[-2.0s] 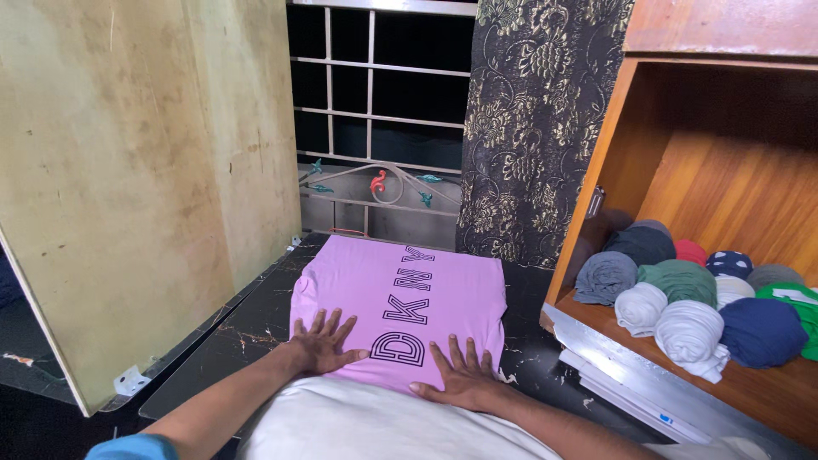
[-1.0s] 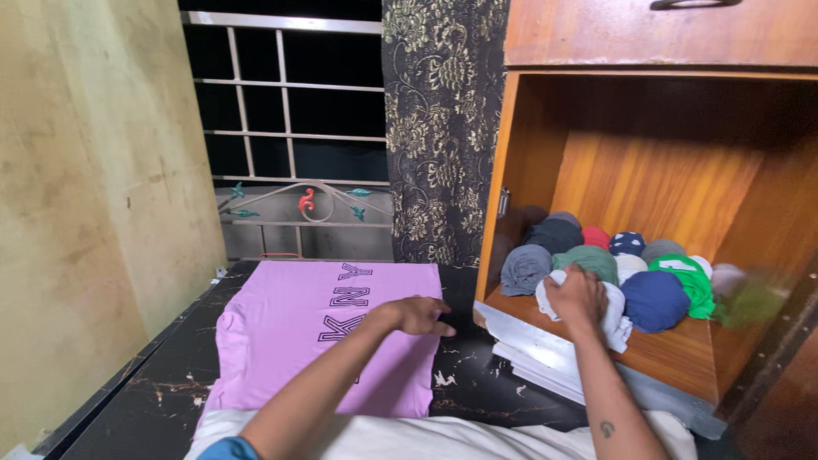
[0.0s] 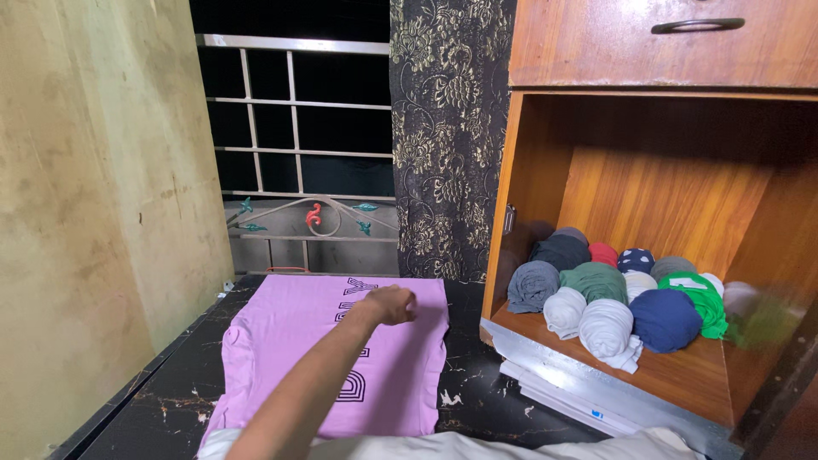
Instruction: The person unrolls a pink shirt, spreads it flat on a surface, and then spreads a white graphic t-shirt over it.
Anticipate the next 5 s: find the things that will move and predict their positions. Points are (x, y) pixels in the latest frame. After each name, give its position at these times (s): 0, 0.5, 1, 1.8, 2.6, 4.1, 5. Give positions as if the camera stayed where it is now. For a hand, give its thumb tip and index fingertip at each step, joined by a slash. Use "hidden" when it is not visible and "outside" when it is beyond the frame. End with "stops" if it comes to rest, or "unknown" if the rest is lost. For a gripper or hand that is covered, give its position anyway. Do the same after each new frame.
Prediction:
white graphic t-shirt: (607, 331) (607, 331) (589, 316) (552, 288) (396, 305) (403, 319) (403, 316)
left hand: (411, 318)/(407, 304) (550, 426)/(610, 363) (652, 352)/(651, 309) (632, 431)/(646, 364) (368, 292)/(386, 288) (427, 349)/(387, 268) (357, 341)/(370, 300)
right hand: outside/(336, 457) (474, 292)/(480, 279) (571, 293)/(621, 291) (541, 260)/(580, 236) (409, 275)/(396, 280) (421, 283)/(397, 292) (415, 303)/(444, 283)

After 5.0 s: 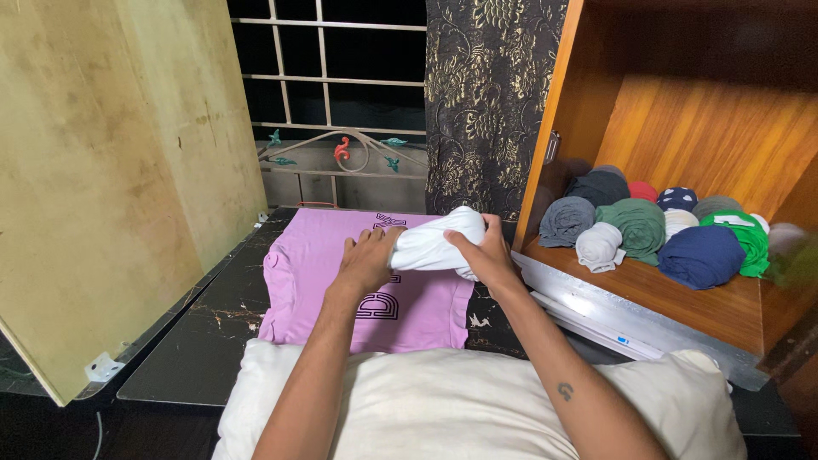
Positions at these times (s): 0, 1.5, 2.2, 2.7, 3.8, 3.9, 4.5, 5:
white graphic t-shirt: (438, 243) (448, 241) (435, 259) (441, 253) (416, 269) (413, 275) (427, 258) (426, 258)
left hand: (388, 269)/(402, 230) (427, 279)/(431, 216) (442, 308)/(424, 222) (447, 285)/(434, 217) (358, 307)/(362, 270) (377, 318)/(374, 262) (438, 294)/(423, 224) (425, 307)/(406, 232)
right hand: (448, 233)/(477, 217) (481, 210)/(455, 217) (431, 243)/(451, 237) (457, 226)/(433, 236) (435, 253)/(461, 242) (431, 254)/(454, 248) (448, 234)/(426, 243) (452, 233)/(434, 238)

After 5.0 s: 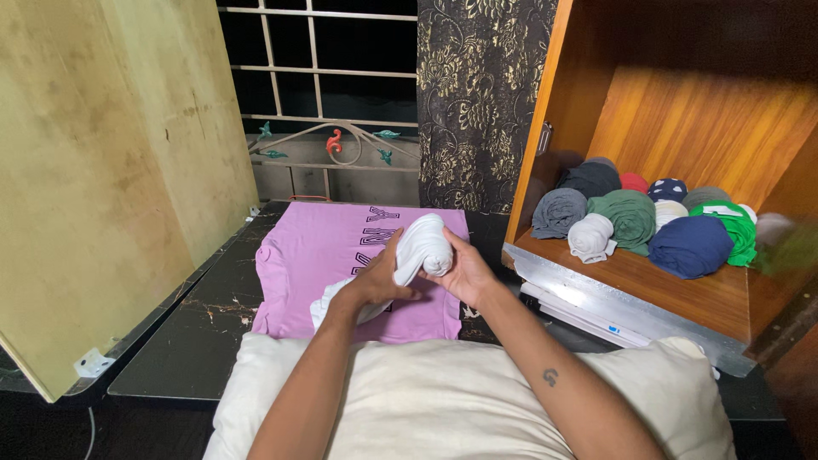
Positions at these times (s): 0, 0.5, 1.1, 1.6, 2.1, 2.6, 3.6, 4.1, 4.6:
white graphic t-shirt: (421, 252) (418, 247) (418, 263) (416, 252) (424, 250) (430, 242) (402, 266) (404, 266) (414, 265)
left hand: (420, 301)/(400, 226) (362, 285)/(364, 255) (417, 314)/(399, 234) (424, 281)/(409, 218) (426, 306)/(402, 223) (369, 292)/(373, 262) (390, 227)/(400, 238) (390, 229)/(386, 250) (386, 313)/(377, 258)
right hand: (447, 227)/(428, 232) (463, 228)/(450, 234) (433, 242)/(429, 251) (443, 233)/(426, 241) (451, 228)/(434, 231) (485, 221)/(462, 220) (419, 243)/(408, 243) (435, 237)/(421, 243) (478, 230)/(467, 232)

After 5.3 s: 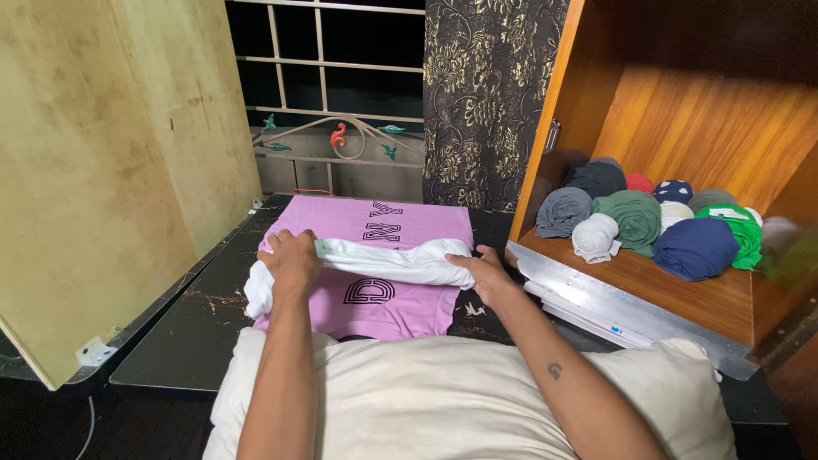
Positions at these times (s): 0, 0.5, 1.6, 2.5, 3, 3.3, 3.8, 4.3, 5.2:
white graphic t-shirt: (371, 262) (388, 287) (396, 285) (396, 281) (393, 261) (386, 233) (422, 154) (425, 198) (409, 244)
left hand: (309, 259)/(313, 243) (404, 277)/(407, 239) (422, 250)/(425, 234) (409, 262)/(407, 240) (369, 221)/(376, 224) (367, 193)/(374, 195) (368, 84)/(370, 102) (384, 78)/(389, 89) (368, 254)/(369, 256)
right hand: (450, 257)/(476, 248) (468, 242)/(462, 246) (444, 259)/(446, 225) (443, 252)/(443, 241) (452, 230)/(461, 232) (449, 202)/(442, 207) (477, 87)/(476, 94) (495, 76)/(491, 85) (455, 269)/(448, 249)

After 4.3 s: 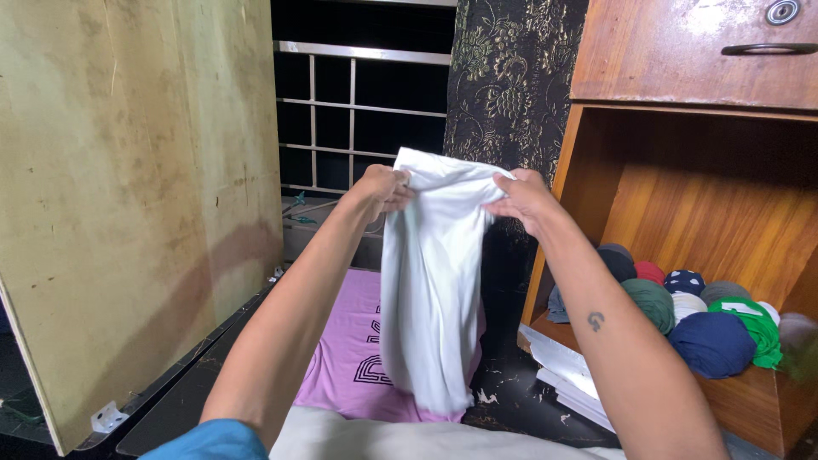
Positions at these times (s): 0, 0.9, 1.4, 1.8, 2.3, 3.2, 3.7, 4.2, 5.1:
white graphic t-shirt: (435, 275) (418, 315) (414, 310) (403, 318) (399, 327) (401, 325) (409, 322) (414, 306) (412, 257)
left hand: (404, 173)/(407, 181) (378, 322)/(380, 324) (444, 331)/(435, 322) (342, 293)/(340, 299) (330, 315)/(319, 295) (368, 333)/(359, 319) (381, 318)/(368, 293) (359, 290)/(355, 281) (319, 216)/(333, 216)
right hand: (498, 175)/(494, 181) (461, 342)/(455, 321) (454, 337)/(452, 312) (487, 330)/(478, 326) (479, 343)/(484, 335) (478, 348)/(482, 334) (487, 340)/(492, 336) (506, 308)/(501, 282) (500, 251)/(485, 249)

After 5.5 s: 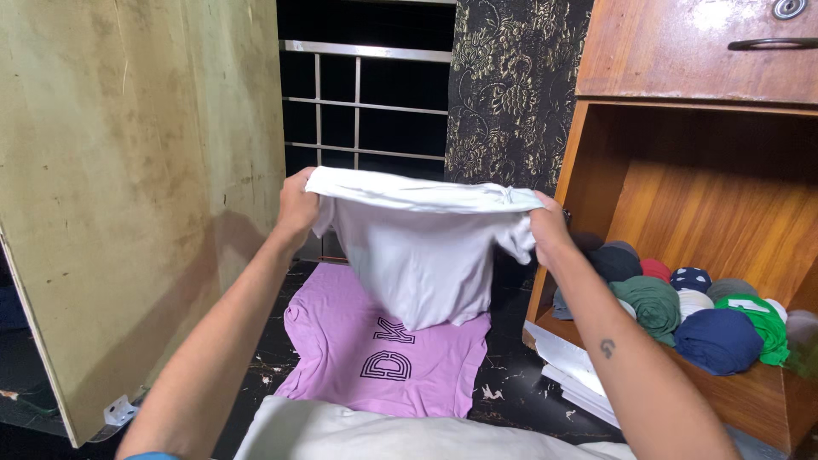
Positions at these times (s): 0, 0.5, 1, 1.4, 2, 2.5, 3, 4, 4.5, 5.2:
white graphic t-shirt: (419, 243) (410, 287) (423, 288) (424, 288) (420, 248) (425, 288) (421, 210) (400, 289) (393, 294) (391, 337)
left hand: (317, 178)/(325, 169) (310, 225)/(313, 220) (322, 232)/(335, 227) (336, 247)/(336, 235) (347, 193)/(357, 192) (354, 184)/(355, 191) (367, 175)/(366, 158) (316, 288)/(322, 268) (269, 299)/(277, 285) (308, 332)/(313, 320)
right hand: (525, 205)/(515, 193) (502, 261)/(509, 251) (520, 253)/(503, 240) (520, 261)/(504, 252) (514, 207)/(497, 202) (518, 189)/(500, 193) (495, 179)/(481, 170) (477, 308)/(471, 301) (505, 313)/(498, 309) (474, 356)/(475, 353)

